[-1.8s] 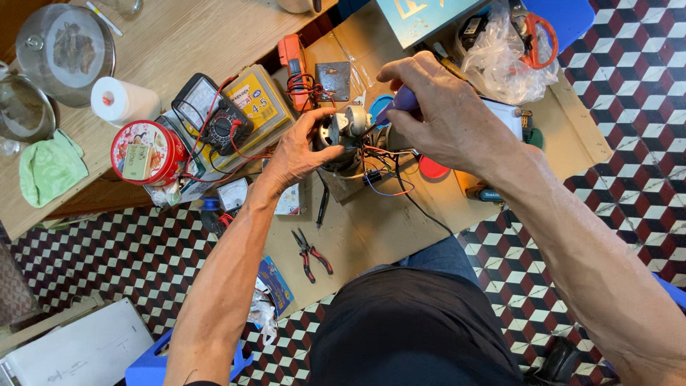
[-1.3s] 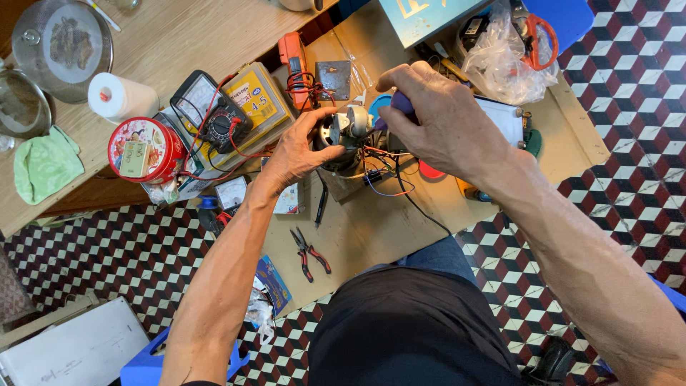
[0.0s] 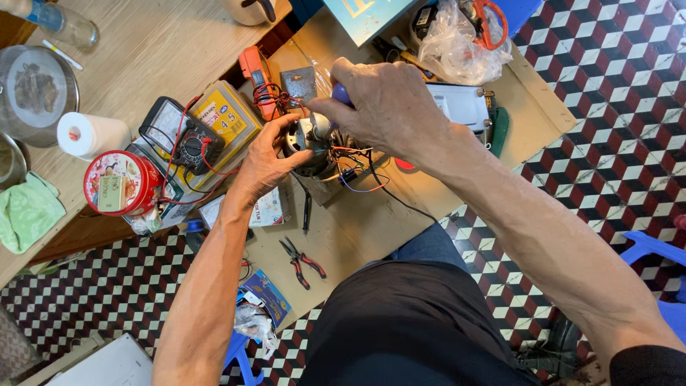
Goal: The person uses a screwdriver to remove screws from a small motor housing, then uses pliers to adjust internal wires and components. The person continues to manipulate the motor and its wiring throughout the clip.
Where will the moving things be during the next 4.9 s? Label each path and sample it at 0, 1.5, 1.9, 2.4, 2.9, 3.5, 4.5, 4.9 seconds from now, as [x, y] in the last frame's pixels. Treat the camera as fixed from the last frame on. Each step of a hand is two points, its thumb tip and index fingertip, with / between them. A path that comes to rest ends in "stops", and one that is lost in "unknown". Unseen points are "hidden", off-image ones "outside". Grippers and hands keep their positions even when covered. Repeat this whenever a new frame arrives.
purple-handled screwdriver: [339, 100] [333, 100] [336, 96] [335, 94] [575, 74] [609, 172] [418, 49] [394, 69]
left hand: [309, 157]/[299, 117] [309, 156]/[298, 117] [310, 155]/[298, 113] [310, 153]/[297, 112] [314, 144]/[290, 102] [313, 142]/[279, 107] [376, 154]/[359, 152] [380, 161]/[367, 161]
right hand: [313, 110]/[343, 88] [321, 114]/[324, 80] [316, 115]/[340, 80] [305, 98]/[343, 76] [618, 123]/[564, 127] [557, 173]/[547, 170] [420, 48]/[424, 52] [394, 68]/[400, 69]

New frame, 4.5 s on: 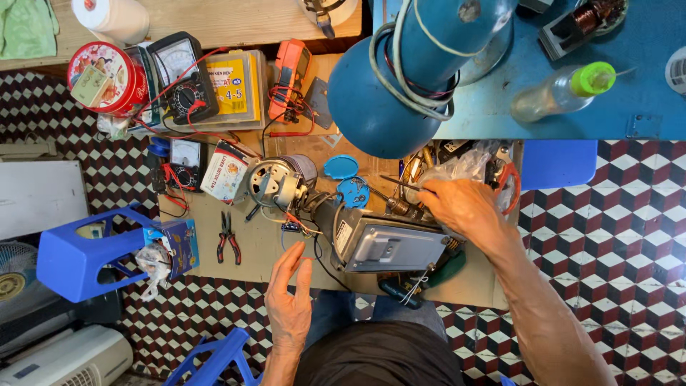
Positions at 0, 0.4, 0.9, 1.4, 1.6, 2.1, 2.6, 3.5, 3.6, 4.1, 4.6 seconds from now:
purple-handled screwdriver: [420, 191] [391, 188] [385, 188] [388, 192] [397, 196] [397, 204] [401, 199] [371, 282] [363, 287] [353, 300] [355, 279]
small metal screw: hidden hidden hidden hidden hidden [350, 192] [337, 184] [304, 238] [302, 239] [287, 245] hidden
left hand: [307, 264]/[300, 245] [309, 267]/[305, 252] [306, 276]/[304, 261] [290, 280]/[291, 266] [277, 267]/[280, 252] [303, 222]/[299, 205] [306, 199]/[304, 183] [272, 246]/[295, 223] [274, 246]/[296, 226] [265, 229]/[278, 217] [275, 213]/[302, 209]
right hand: [420, 195]/[426, 194] [390, 189]/[398, 189] [381, 189]/[393, 190] [387, 195]/[391, 190] [395, 198]/[399, 199] [400, 210]/[398, 198] [412, 214]/[408, 189] [377, 305]/[384, 291] [370, 311]/[375, 295] [362, 319]/[366, 307] [360, 300]/[354, 291]

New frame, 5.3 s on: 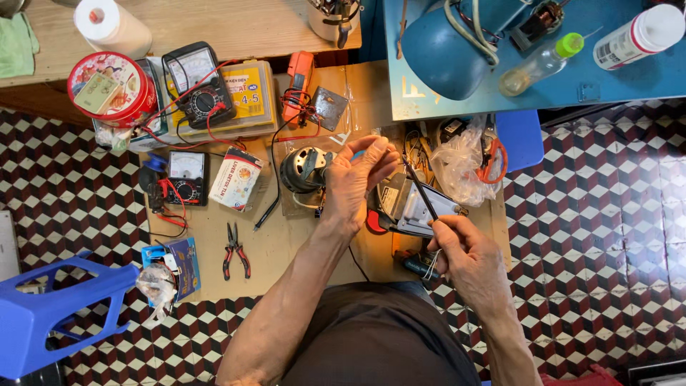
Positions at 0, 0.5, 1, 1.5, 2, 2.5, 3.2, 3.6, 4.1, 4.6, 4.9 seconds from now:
purple-handled screwdriver: [434, 216] [435, 196] [457, 194] [455, 197] [458, 201] [400, 159] [361, 155] [363, 142] [387, 148] [430, 157] [464, 165]
small metal screw: hidden [417, 181] [426, 189] [427, 190] [417, 194] [333, 184] hidden hidden hidden hidden [389, 119]
left hand: [378, 144]/[377, 141] [406, 186]/[407, 179] [416, 198]/[418, 185] [416, 195]/[421, 186] [407, 198]/[410, 195] [330, 196]/[332, 190] [327, 185]/[335, 186] [328, 183]/[335, 182] [330, 181]/[333, 177] [329, 175]/[337, 174] [380, 126]/[390, 121]
right hand: [441, 228]/[431, 228] [414, 204]/[417, 193] [434, 193]/[431, 193] [431, 197]/[431, 193] [442, 201]/[448, 194] [400, 167]/[401, 162] [357, 158]/[359, 153] [362, 146]/[363, 136] [379, 150]/[380, 137] [423, 162]/[426, 153] [456, 173]/[452, 171]

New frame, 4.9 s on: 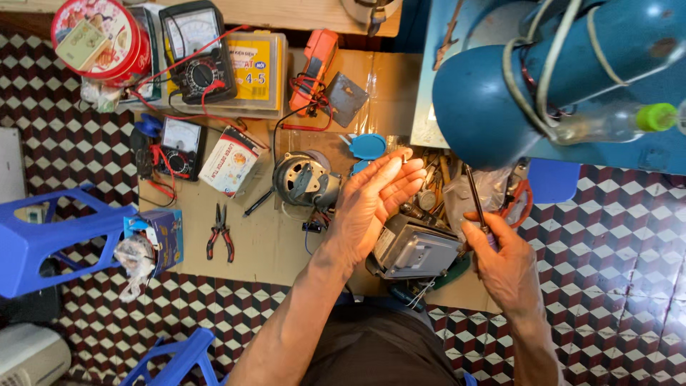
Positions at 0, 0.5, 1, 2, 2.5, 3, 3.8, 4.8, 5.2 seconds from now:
purple-handled screwdriver: [481, 220] [468, 218] [462, 218] [462, 223] [459, 239] [456, 246] [471, 235] [395, 192] [374, 166]
small metal screw: [404, 155] [448, 157] [446, 157] [437, 158] [444, 166] [444, 161] [388, 194] [317, 171] [324, 172]
left hand: [392, 163]/[406, 156] [426, 153]/[437, 145] [433, 156]/[439, 151] [423, 157]/[434, 158] [431, 164]/[443, 165] [430, 170]/[445, 163] [377, 195]/[380, 189] [301, 171]/[321, 164] [306, 161]/[328, 167]
right hand: [470, 229]/[466, 220] [467, 230]/[461, 206] [462, 228]/[454, 204] [463, 235]/[458, 213] [460, 237]/[446, 219] [467, 234]/[434, 230] [508, 259]/[524, 245] [411, 198]/[438, 175] [378, 166]/[405, 147]

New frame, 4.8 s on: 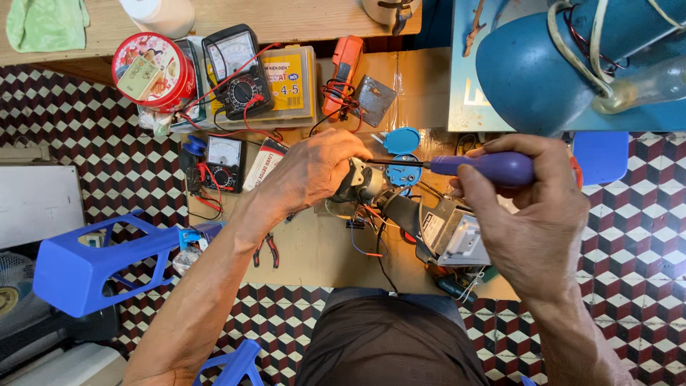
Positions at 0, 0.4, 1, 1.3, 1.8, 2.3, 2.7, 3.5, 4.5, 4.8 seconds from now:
purple-handled screwdriver: [450, 165] [422, 147] [417, 151] [405, 155] [397, 150] [393, 144] [396, 147] [405, 148] [392, 157] [406, 160]
left hand: [348, 161]/[366, 153] [347, 157]/[368, 160] [345, 160]/[366, 166] [347, 161]/[366, 166] [348, 199]/[349, 158] [353, 201]/[349, 160] [352, 202]/[351, 160] [352, 205]/[353, 160] [355, 204]/[358, 156] [353, 190]/[356, 157]
right hand: [468, 168]/[494, 142] [427, 145]/[452, 124] [423, 151]/[446, 133] [402, 165]/[423, 140] [386, 159]/[403, 133] [390, 160]/[400, 117] [389, 159]/[401, 127] [406, 161]/[415, 127] [419, 187]/[390, 167] [426, 192]/[419, 174]

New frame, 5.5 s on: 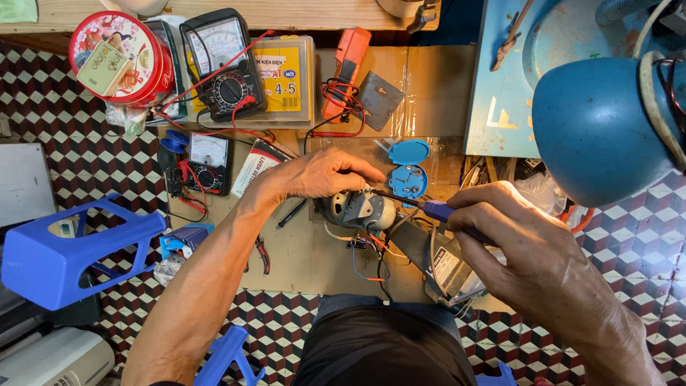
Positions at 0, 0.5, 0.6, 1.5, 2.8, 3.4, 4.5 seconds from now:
purple-handled screwdriver: [434, 209] [438, 212] [438, 211] [483, 218] [412, 334] outside [446, 316]
small metal screw: [367, 188] [371, 191] [370, 191] [372, 154] [322, 230] [309, 256] [380, 203]
left hand: [364, 187]/[380, 181] [366, 186]/[378, 190] [368, 186]/[379, 188] [357, 157]/[368, 146] [305, 225]/[328, 217] [292, 249]/[324, 250] [366, 202]/[385, 214]
right hand: [454, 241]/[454, 231] [461, 242]/[458, 228] [461, 242]/[459, 229] [511, 243]/[534, 234] [432, 369]/[452, 371] outside [402, 263]/[415, 258]

